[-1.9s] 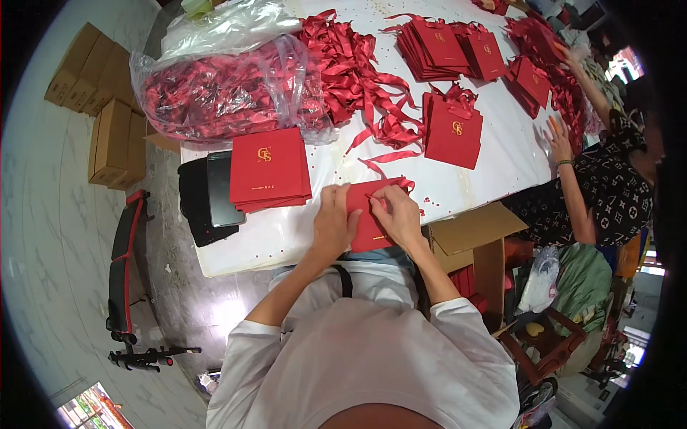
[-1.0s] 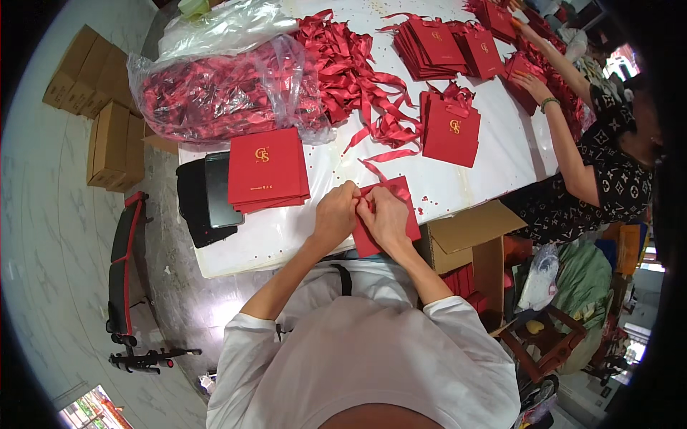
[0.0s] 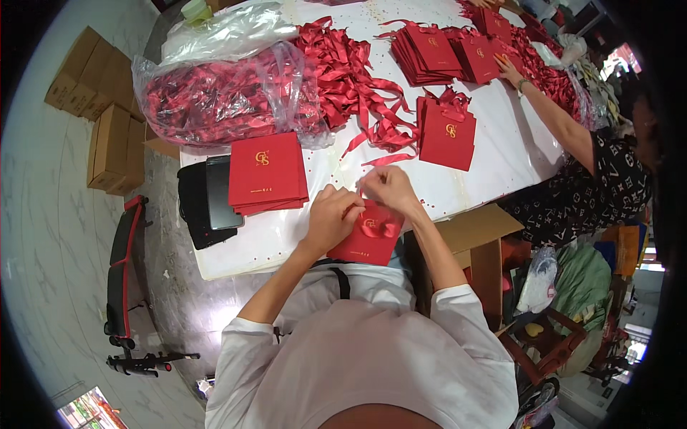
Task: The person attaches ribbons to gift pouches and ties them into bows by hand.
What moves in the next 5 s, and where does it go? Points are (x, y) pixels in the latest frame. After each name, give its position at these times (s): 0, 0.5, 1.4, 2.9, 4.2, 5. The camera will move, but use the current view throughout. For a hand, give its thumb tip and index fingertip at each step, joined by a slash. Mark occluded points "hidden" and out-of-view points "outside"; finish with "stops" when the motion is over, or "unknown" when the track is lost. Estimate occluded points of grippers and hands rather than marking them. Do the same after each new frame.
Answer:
red gift pouch with gold logo: (367, 231) (363, 232) (365, 230) (349, 225) (358, 227) (348, 232)
red satin ribbon: (374, 223) (371, 204) (372, 213) (348, 179) stops
red satin ribbon: hidden hidden (388, 159) (395, 158) (418, 205) (391, 239)
left hand: (360, 208)/(358, 204) (350, 189)/(343, 183) (360, 180)/(358, 179) (354, 251)/(361, 215) (358, 210)/(361, 199) (362, 221)/(367, 213)
right hand: (362, 182)/(365, 186) (372, 168)/(380, 171) (367, 176)/(365, 175) (390, 166)/(392, 163) (369, 206)/(375, 199) (375, 208)/(376, 208)

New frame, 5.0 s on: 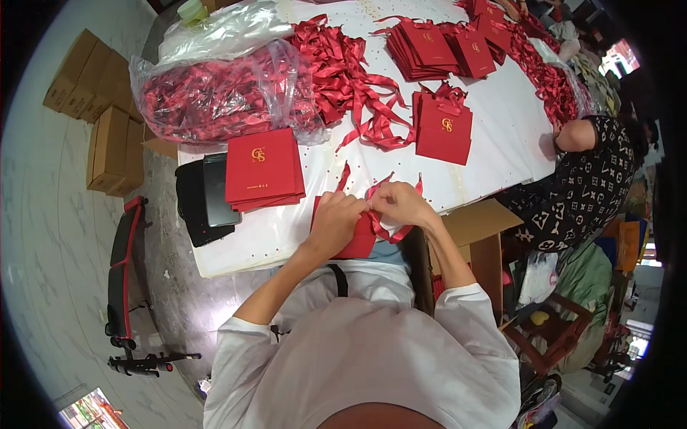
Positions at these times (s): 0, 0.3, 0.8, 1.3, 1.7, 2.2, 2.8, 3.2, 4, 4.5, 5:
red gift pouch with gold logo: (345, 227) (344, 223) (346, 227) (353, 216) (345, 210) (343, 206) (365, 197) (365, 197) (366, 206) (368, 211) (369, 215)
red satin ribbon: (389, 234) (390, 235) (380, 212) (379, 209) (382, 227) (370, 215) (374, 189) (375, 190) (377, 177) (369, 194) (363, 193)
left hand: (359, 216)/(364, 209) (364, 212)/(367, 208) (360, 205)/(355, 198) (366, 200)/(359, 187) (369, 244)/(373, 237) (369, 239)/(370, 235) (329, 213)/(335, 202) (333, 214)/(336, 203) (343, 197)/(337, 172) (342, 201)/(342, 187) (343, 196)/(345, 190)
right hand: (372, 204)/(373, 203) (370, 204)/(371, 207) (386, 183)/(388, 182) (366, 195)/(367, 197) (368, 179)/(367, 179) (372, 175)/(369, 176) (349, 217)/(350, 204) (345, 222)/(347, 217) (358, 191)/(362, 188) (355, 197)/(362, 194) (352, 200)/(359, 198)

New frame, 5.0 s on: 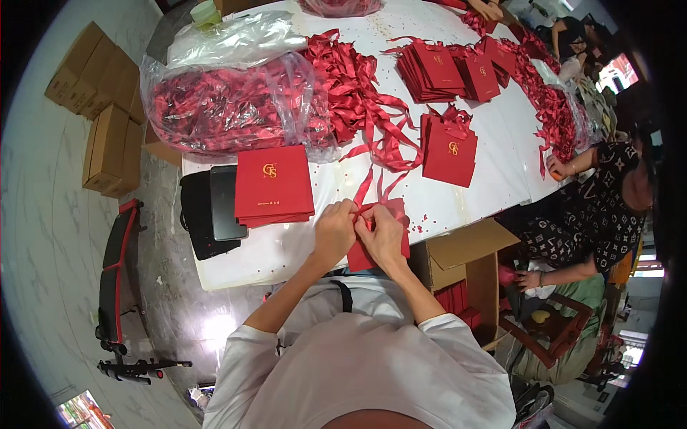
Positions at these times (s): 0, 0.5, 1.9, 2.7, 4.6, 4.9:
red gift pouch with gold logo: (377, 235) (375, 238) (363, 248) (365, 252) (374, 234) (378, 243)
red satin ribbon: (370, 212) (379, 215) (377, 251) (373, 225) (377, 221) (387, 208)
left hand: (350, 215)/(353, 209) (359, 222)/(353, 215) (356, 232)/(355, 229) (359, 209)/(352, 200) (361, 221)/(356, 206) (370, 247)/(367, 221)
right hand: (359, 219)/(367, 217) (357, 226)/(361, 221) (356, 222)/(354, 226) (382, 190)/(390, 194) (393, 184)/(389, 187) (399, 167)/(396, 171)

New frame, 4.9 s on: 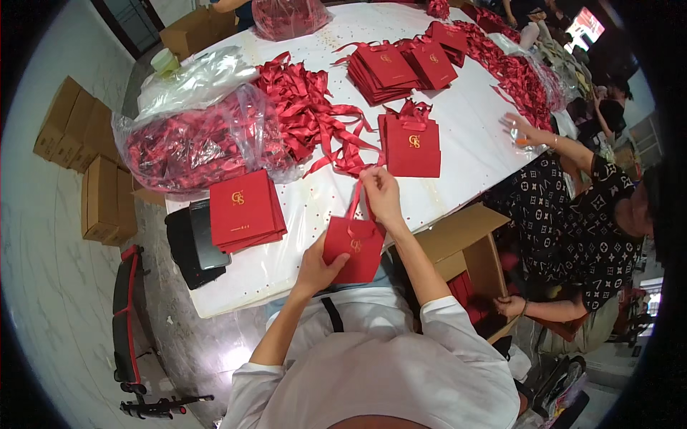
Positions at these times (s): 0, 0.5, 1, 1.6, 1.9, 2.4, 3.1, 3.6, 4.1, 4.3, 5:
red gift pouch with gold logo: (353, 250) (348, 237) (346, 247) (377, 185) (415, 153) (411, 157) stops
red gift pouch with gold logo: (242, 207) (242, 207) (242, 207) (242, 207) (242, 207) (241, 209) (332, 243) (332, 246) (337, 250) (339, 252) (334, 261)
red satin ribbon: (359, 214) (353, 205) (352, 212) (381, 148) (413, 128) stops
red satin ribbon: hidden hidden hidden hidden hidden (354, 155) (384, 196) (393, 192) (384, 200) stops
left hand: (347, 255)/(340, 231) (342, 242)/(333, 222) (342, 248)/(335, 233) (338, 230)/(334, 221) (300, 250)/(298, 241) (261, 241)/(254, 215) (341, 276)/(355, 259) (337, 243)/(331, 221) (341, 239)/(333, 219) (341, 236)/(334, 220) (340, 250)/(342, 237)
right hand: (363, 172)/(362, 176) (377, 185)/(373, 184) (359, 191)/(361, 193) (402, 184)/(407, 174) (435, 152)/(443, 149) (361, 174)/(360, 165) (376, 229)/(378, 226) (368, 219)/(369, 214) (354, 228)/(356, 224) stops

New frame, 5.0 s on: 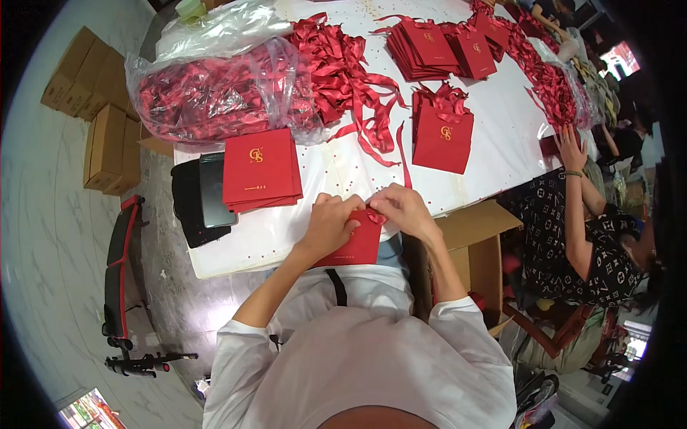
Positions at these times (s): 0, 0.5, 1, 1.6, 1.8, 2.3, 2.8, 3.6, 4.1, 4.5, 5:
red gift pouch with gold logo: (348, 234) (342, 227) (348, 230) (350, 214) (350, 214) (350, 214) (350, 213) (368, 220) (373, 218) (368, 227) (357, 232)
red satin ribbon: (406, 180) (396, 212) (387, 225) (377, 200) (371, 212) (370, 197) (374, 189) (381, 189) (379, 189) (360, 210) (369, 231)
left hand: (355, 224)/(360, 211) (357, 222)/(366, 215) (364, 216)/(359, 207) (373, 204)/(369, 196) (374, 234)/(371, 228) (343, 219)/(340, 215) (335, 212)/(328, 198) (345, 204)/(341, 191) (345, 201)/(345, 194) (350, 207)/(346, 198) (351, 208)/(349, 203)
right hand: (374, 208)/(376, 204) (373, 214)/(371, 209) (388, 173)/(387, 178) (373, 198)/(373, 200) (374, 185)/(375, 190) (356, 216)/(358, 203) (356, 211)/(358, 207) (355, 202)/(362, 202) (353, 202)/(361, 203) (365, 190)/(366, 190) (350, 190)/(352, 195)

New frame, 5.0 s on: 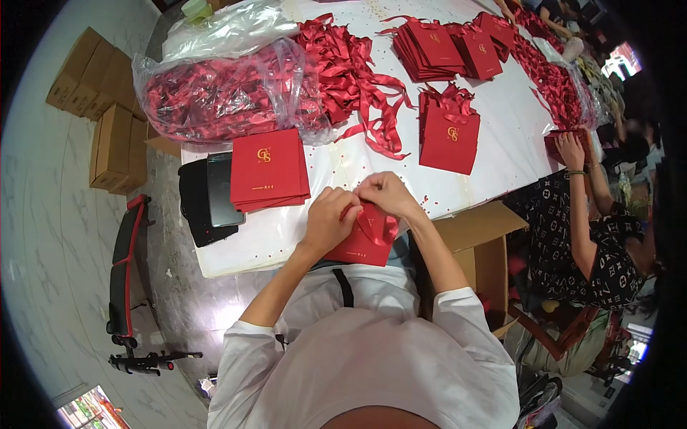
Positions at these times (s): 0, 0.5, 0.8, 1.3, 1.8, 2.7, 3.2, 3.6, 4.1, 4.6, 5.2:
red gift pouch with gold logo: (364, 232) (361, 235) (363, 234) (361, 234) (370, 209) (335, 209) (352, 210) (351, 210) (351, 210) (354, 212) (358, 220)
red satin ribbon: (376, 231) (371, 214) (373, 212) (372, 219) (385, 196) (360, 166) (353, 160) stops
red satin ribbon: hidden hidden hidden (385, 150) (385, 150) (387, 153) (382, 156) (391, 199) (424, 241) (403, 216) (393, 213)
left hand: (358, 208)/(356, 203) (352, 196)/(342, 190) (353, 183)/(343, 179) (360, 186)/(356, 185) (348, 204)/(341, 190) (332, 237)/(332, 208) (369, 226)/(365, 196) (376, 204)/(380, 201) (399, 235)/(401, 233) (357, 197)/(357, 175) (363, 201)/(367, 192)
right hand: (357, 190)/(359, 195) (393, 181)/(404, 186) (384, 179)/(395, 183) (366, 184)/(365, 182) (403, 164)/(400, 168) (404, 160)/(404, 156) (397, 182)/(398, 178) (387, 200)/(388, 196) (455, 206)/(441, 201) (380, 200)/(377, 193) (373, 196)/(381, 193)

